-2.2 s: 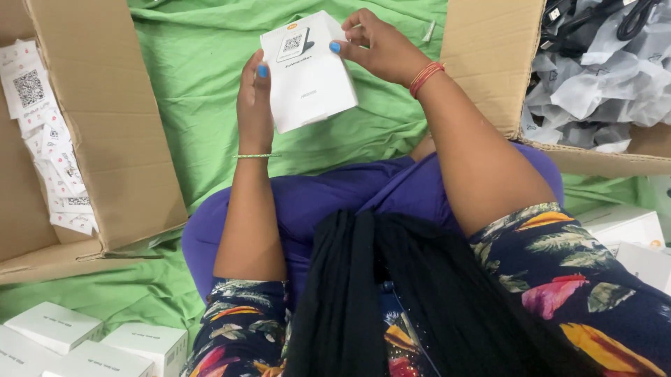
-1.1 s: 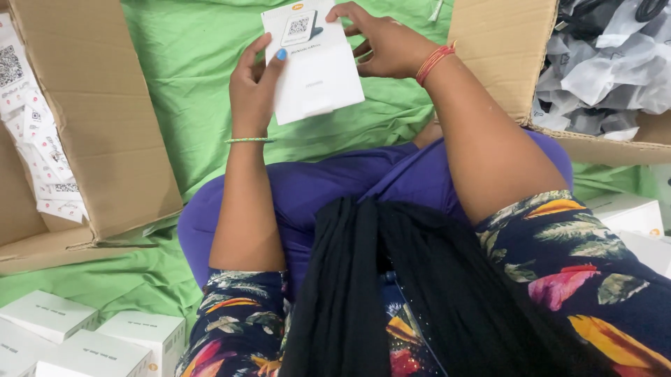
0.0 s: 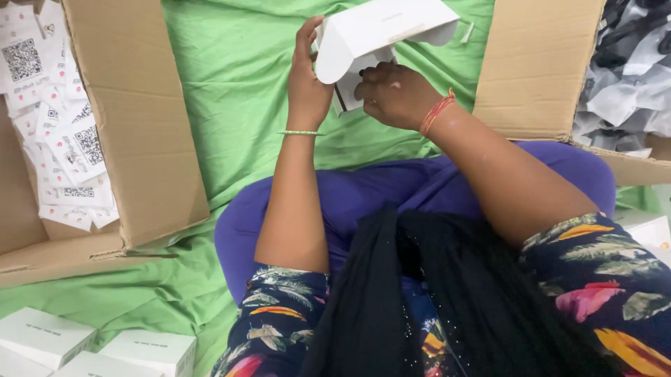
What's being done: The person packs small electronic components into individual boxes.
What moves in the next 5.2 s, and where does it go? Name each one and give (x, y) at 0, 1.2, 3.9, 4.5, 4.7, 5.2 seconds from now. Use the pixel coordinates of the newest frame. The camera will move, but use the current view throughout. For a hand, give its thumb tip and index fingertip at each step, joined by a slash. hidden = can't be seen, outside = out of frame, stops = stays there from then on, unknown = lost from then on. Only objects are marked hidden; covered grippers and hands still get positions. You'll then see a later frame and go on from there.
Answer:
left hand: (339, 55)/(317, 14) (335, 50)/(318, 10) (333, 46)/(331, 38) (333, 50)/(331, 52) (337, 61)/(329, 45) (333, 98)/(302, 55)
right hand: (367, 103)/(361, 95) (374, 92)/(368, 55) (447, 48)/(426, 54) (425, 58)/(414, 50) (421, 72)/(415, 52) (400, 101)/(391, 28)

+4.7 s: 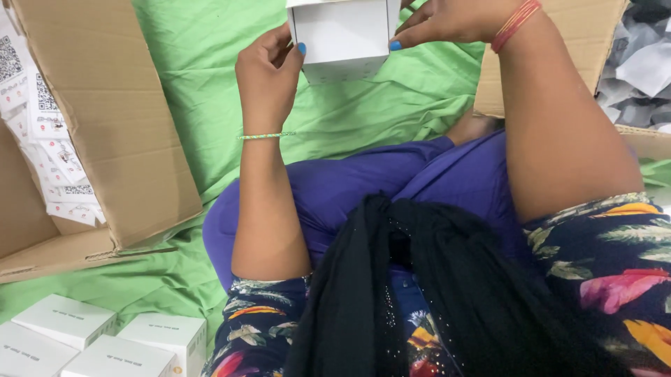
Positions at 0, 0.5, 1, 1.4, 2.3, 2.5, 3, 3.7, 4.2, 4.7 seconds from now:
white JioVoiceBox carton: (343, 37) (327, 27) (347, 31) (320, 26) outside outside outside hidden hidden hidden
white JioVoiceBox carton: (118, 360) (118, 360) (118, 360) (118, 360) (118, 360) (118, 360) (118, 360) (118, 360) (118, 360) outside
left hand: (301, 38)/(294, 21) (315, 78)/(279, 35) (279, 20)/(289, 29) (314, 51)/(294, 41) outside outside outside (569, 56)/outside (160, 249)/(120, 250) (172, 351)/outside
right hand: (398, 40)/(392, 16) (383, 74)/outside outside/(376, 2) (347, 47)/(351, 14) outside outside outside (646, 131)/(636, 17) (179, 285)/(89, 277) (197, 313)/(156, 280)

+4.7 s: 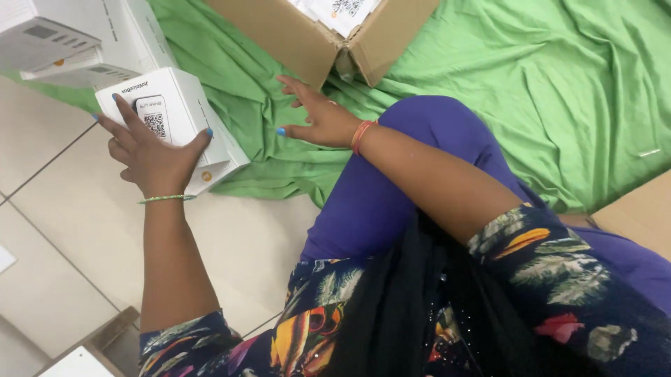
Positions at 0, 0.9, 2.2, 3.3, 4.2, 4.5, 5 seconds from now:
white JioVoiceBox carton: (163, 124) outside outside outside (670, 42) (657, 47) (655, 44)
left hand: (212, 140)/(118, 99) outside (577, 107)/(667, 34) (646, 67)/outside outside (669, 65)/outside outside
right hand: (282, 135)/(277, 73) outside outside (644, 102)/outside (600, 59)/(617, 35) (591, 63)/(617, 43) (586, 75)/(609, 56)

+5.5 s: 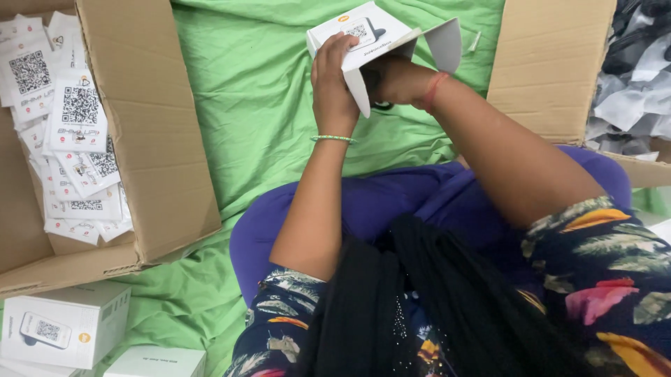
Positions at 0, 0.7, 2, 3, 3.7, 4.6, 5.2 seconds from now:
white JioVoiceBox carton: (362, 47) (446, 69) (440, 46) (404, 39) (425, 38) (441, 49) (435, 40)
black cable with wrapped charger: (380, 94) (511, 1) hidden hidden hidden hidden hidden
left hand: (358, 68)/(353, 41) (358, 96)/(391, 66) (385, 80)/(355, 50) (377, 104)/(335, 52) (372, 55)/(347, 44) (370, 54)/(352, 47) (333, 33)/(347, 36)
right hand: (364, 99)/(353, 75) outside (424, 69)/(422, 23) (419, 94)/(408, 23) (422, 53)/(428, 4) (432, 107)/(419, 24) unknown

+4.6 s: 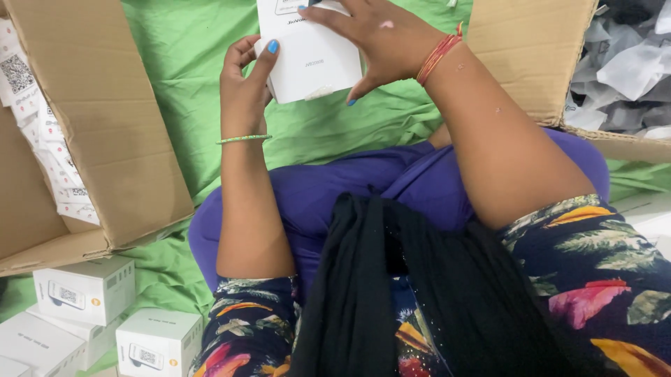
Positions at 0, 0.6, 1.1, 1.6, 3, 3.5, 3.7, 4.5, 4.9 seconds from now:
white JioVoiceBox carton: (309, 44) (304, 34) (305, 42) (293, 49) (312, 24) (312, 23) (315, 41) (336, 59) (338, 57)
left hand: (272, 47)/(261, 38) (219, 33)/(249, 28) (281, 48)/(256, 24) (271, 38)/(255, 14) (275, 50)/(248, 5) (306, 98)/(259, 10) (310, 131)/(294, 43) (285, 46)/(290, 39) (285, 44)/(290, 38)

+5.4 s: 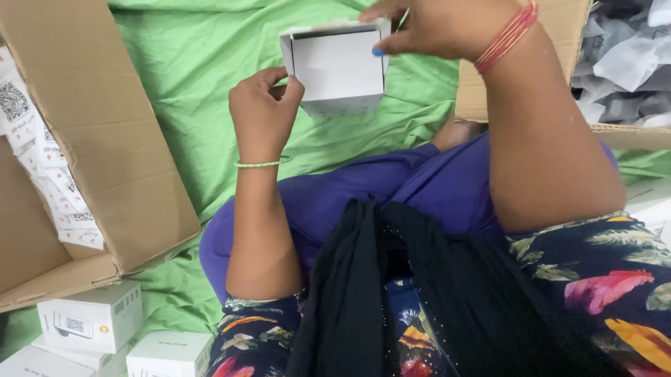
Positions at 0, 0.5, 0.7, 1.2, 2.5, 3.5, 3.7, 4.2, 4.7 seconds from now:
white JioVoiceBox carton: (338, 68) (338, 88) (343, 89) (319, 68) outside outside outside hidden hidden
white JioVoiceBox carton: (171, 356) (171, 356) (171, 356) (171, 356) (171, 356) (171, 356) (171, 356) (171, 356) (162, 323)
left hand: (294, 75)/(288, 69) (319, 91)/(291, 64) (327, 106)/(304, 55) (292, 72)/(289, 79) outside outside outside (368, 91)/(330, 46) (163, 293)/(105, 319)
right hand: (380, 52)/(373, 21) (369, 101)/(351, 47) (376, 101)/(347, 46) (332, 105)/(363, 52) outside outside outside (380, 105)/(343, 51) (169, 275)/(119, 263)

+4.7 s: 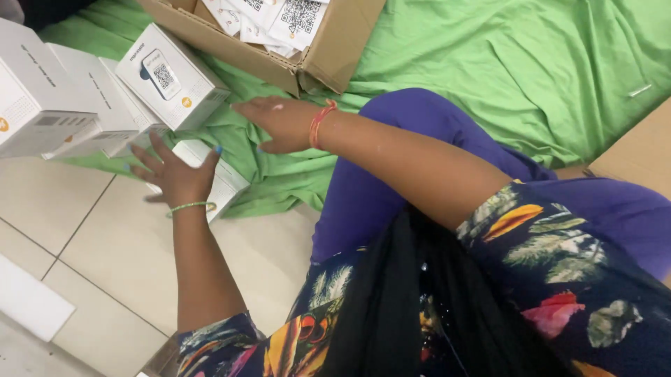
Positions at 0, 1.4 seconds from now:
white JioVoiceBox carton: (210, 180) outside
left hand: (223, 154)/(155, 133) (580, 73)/outside
right hand: (264, 151)/(233, 105) outside/(669, 13)

